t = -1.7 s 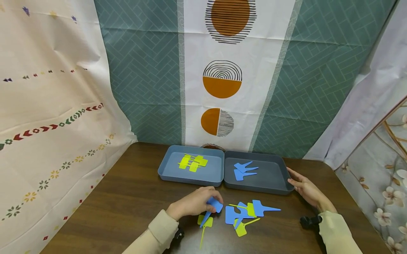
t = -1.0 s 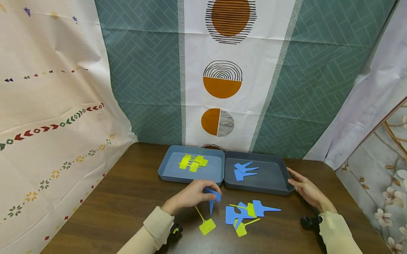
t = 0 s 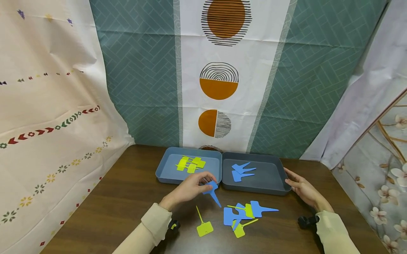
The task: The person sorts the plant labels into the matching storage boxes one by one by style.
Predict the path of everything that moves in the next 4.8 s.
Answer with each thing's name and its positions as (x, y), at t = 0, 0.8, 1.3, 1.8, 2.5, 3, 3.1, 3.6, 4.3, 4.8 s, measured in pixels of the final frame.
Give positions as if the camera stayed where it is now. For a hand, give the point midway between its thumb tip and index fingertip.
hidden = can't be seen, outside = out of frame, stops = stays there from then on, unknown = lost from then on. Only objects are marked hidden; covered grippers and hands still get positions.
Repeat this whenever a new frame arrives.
blue T-shaped plant label: (212, 190) (231, 163) (237, 157) (238, 158) (236, 169) stops
left hand: (213, 185) (233, 159) (242, 152) (242, 152) (242, 155) (241, 157) (241, 159) (239, 165) (224, 187) (216, 204)

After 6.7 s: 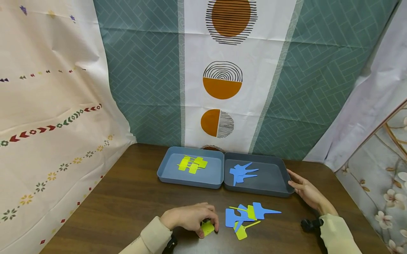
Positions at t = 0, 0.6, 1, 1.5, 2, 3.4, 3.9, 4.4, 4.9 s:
yellow-green thin-stemmed plant label: (207, 228) (207, 224) (211, 216) (213, 204) (205, 192) (191, 153) (190, 157) (191, 166) (191, 166)
left hand: (208, 236) (211, 230) (214, 221) (214, 205) (206, 191) (191, 148) (189, 150) (190, 150) (204, 152)

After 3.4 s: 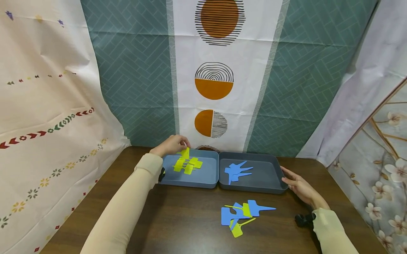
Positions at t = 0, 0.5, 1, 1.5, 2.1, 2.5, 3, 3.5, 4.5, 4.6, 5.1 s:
yellow-green thin-stemmed plant label: (184, 154) (184, 158) (185, 166) stops
left hand: (185, 149) (184, 151) (185, 151) (198, 152) (214, 172) (221, 184) (225, 201) (228, 217) (227, 216) (227, 215) (229, 206)

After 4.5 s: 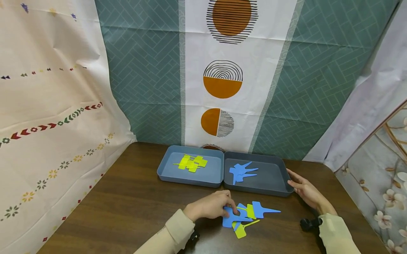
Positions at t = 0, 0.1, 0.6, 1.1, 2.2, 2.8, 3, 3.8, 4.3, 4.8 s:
blue T-shaped plant label: (230, 217) (230, 217) (233, 209) (233, 204) (237, 183) (235, 170) (234, 168) (247, 158) (248, 158) (238, 168)
left hand: (232, 216) (232, 216) (234, 207) (235, 202) (238, 181) (238, 166) (238, 163) (250, 154) (251, 152) (246, 152)

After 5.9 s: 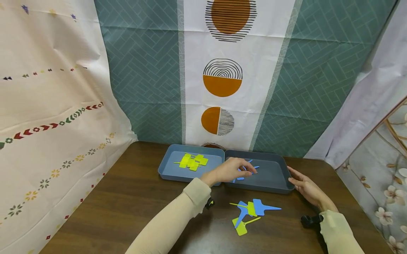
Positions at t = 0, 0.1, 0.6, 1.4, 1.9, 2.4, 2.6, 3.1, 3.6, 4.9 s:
yellow-green thin-stemmed plant label: (251, 208) (251, 208) (251, 208) (251, 208) (251, 208) (252, 210) (252, 210) (250, 206) (248, 197) (225, 171)
blue T-shaped plant label: (261, 207) (261, 207) (261, 207) (261, 207) (261, 207) (263, 209) (263, 209) (268, 219) stops
left hand: (252, 175) (253, 180) (255, 195) (254, 209) (253, 210) (253, 208) (253, 206) (252, 203) (248, 194) (225, 168)

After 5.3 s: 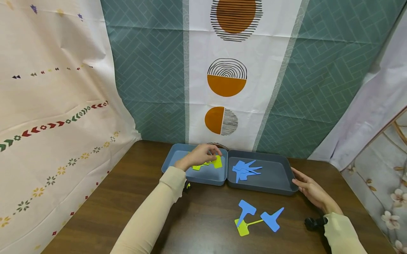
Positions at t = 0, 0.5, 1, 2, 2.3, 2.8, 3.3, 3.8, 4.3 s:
left hand: (217, 158) (212, 153) (210, 150) (213, 153) (218, 155) (231, 172) (241, 187) (248, 199) (249, 211)

